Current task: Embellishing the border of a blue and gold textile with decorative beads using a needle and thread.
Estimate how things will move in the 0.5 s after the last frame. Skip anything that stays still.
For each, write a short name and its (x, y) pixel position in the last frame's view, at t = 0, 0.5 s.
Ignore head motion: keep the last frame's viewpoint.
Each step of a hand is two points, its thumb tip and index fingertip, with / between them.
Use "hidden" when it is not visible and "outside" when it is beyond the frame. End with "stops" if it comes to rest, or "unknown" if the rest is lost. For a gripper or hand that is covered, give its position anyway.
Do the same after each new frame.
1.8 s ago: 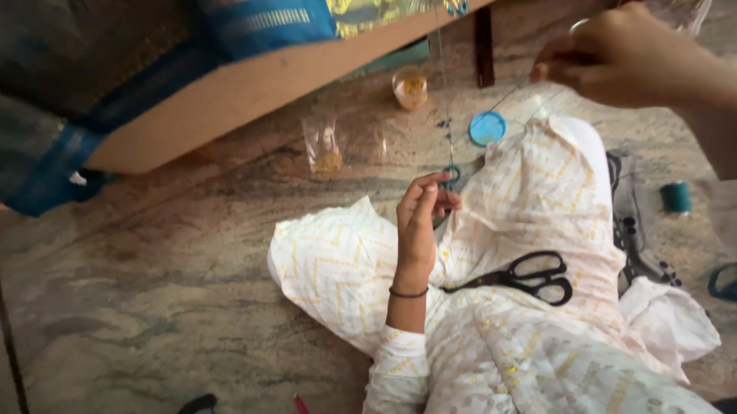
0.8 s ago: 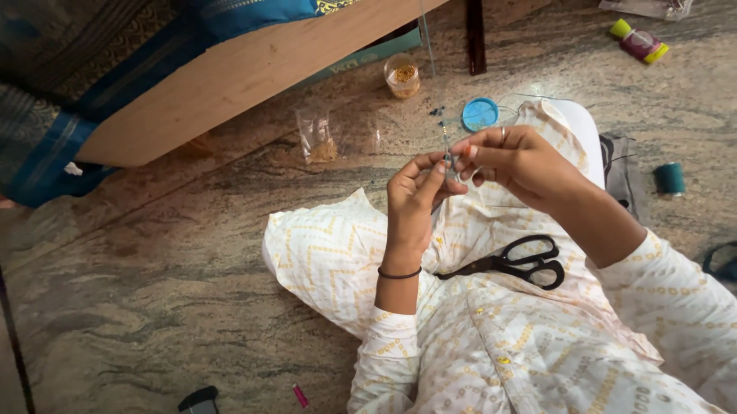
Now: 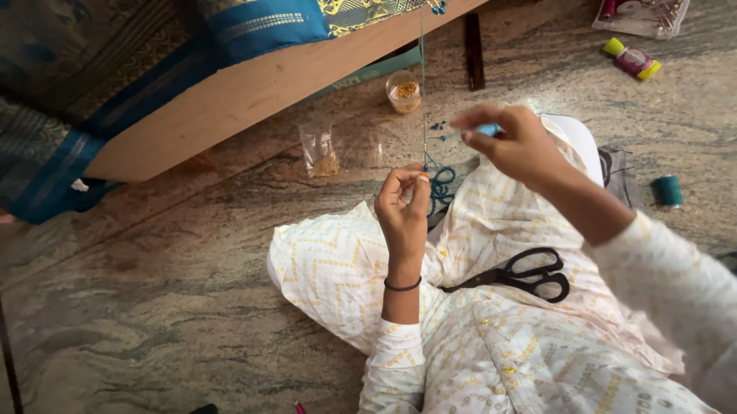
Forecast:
right hand: (460, 142)/(450, 132) (451, 105)/(445, 101)

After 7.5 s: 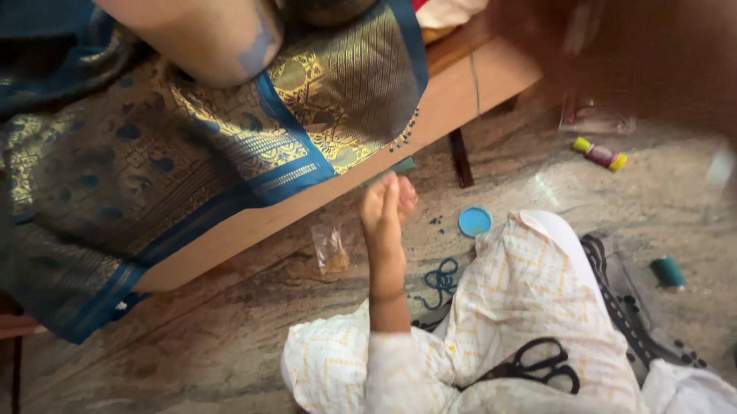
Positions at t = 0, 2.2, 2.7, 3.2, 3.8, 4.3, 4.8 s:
blue and gold textile: (173, 144) (173, 144) (173, 144) (154, 105) (142, 93) (157, 80) (164, 81)
needle with teal thread: (473, 63) (323, 212) (392, 161) (466, 107) (448, 115) (459, 109) (457, 109)
left hand: (393, 181)/(405, 186) (277, 215)/(288, 218) (343, 172)/(329, 162) (355, 138)/(367, 138) (398, 143)/(395, 129) (388, 134)/(400, 123) (415, 147)/(407, 132)

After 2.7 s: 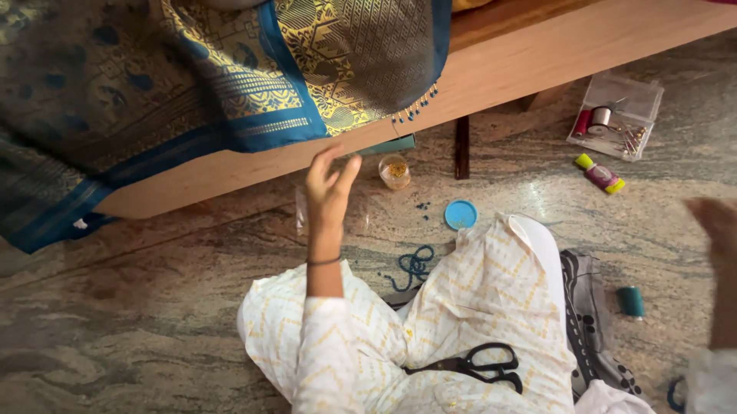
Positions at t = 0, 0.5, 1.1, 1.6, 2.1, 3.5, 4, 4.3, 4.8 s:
blue and gold textile: (167, 80) (172, 54) (159, 40) (179, 30) (187, 31) (187, 44) (185, 50) (185, 49) (188, 61)
needle with teal thread: (408, 160) (496, 120) (478, 125) (491, 121) (488, 121) (416, 161) (416, 166) (414, 165) (399, 193)
left hand: (355, 160)/(343, 146) (375, 128)/(388, 130) (419, 143)/(419, 128) (412, 132)/(426, 123) (435, 151)/(430, 133) (403, 138)/(413, 139) (398, 138)/(415, 141) (389, 135)/(412, 140) (397, 152)/(405, 153)
right hand: (699, 209)/(695, 212) (501, 121)/(501, 110) (474, 105)/(479, 110) (489, 103)/(496, 106) (484, 111)/(493, 115) (423, 165)/(418, 162) (419, 174)/(425, 161) (419, 172)/(430, 155) (404, 203)/(406, 195)

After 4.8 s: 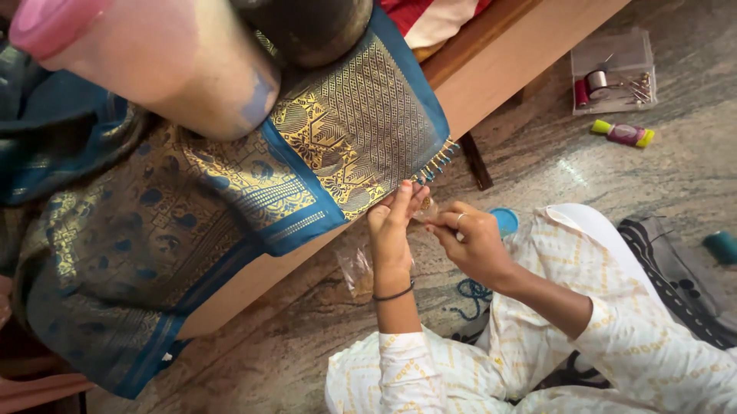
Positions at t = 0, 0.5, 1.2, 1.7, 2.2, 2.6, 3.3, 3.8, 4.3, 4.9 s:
blue and gold textile: (213, 193) (216, 189) (200, 189) (195, 194) stops
needle with teal thread: (421, 221) (425, 211) (436, 200) (454, 174) (401, 140) (392, 135) (395, 137) (434, 118) (420, 152) (421, 156)
left hand: (404, 185)/(412, 183) (409, 186)/(410, 173) (415, 174)/(405, 161) (415, 176)/(408, 170) (422, 176)/(416, 169) (419, 176)/(415, 169) (413, 169)/(418, 168) (390, 178)/(395, 167) (381, 181)/(405, 176) (383, 180)/(412, 190)
right hand: (429, 228)/(428, 221) (435, 216)/(433, 208) (443, 203)/(439, 199) (456, 187)/(453, 181) (408, 128)/(400, 129) (400, 124)/(388, 126) (402, 129)/(389, 127) (464, 111)/(439, 110) (436, 150)/(422, 150) (439, 157)/(423, 150)

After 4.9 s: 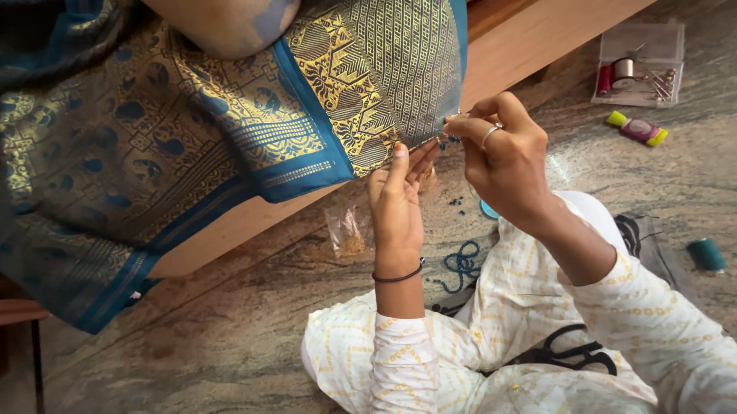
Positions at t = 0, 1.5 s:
left hand: (398, 148)/(426, 163) (397, 146)/(426, 142)

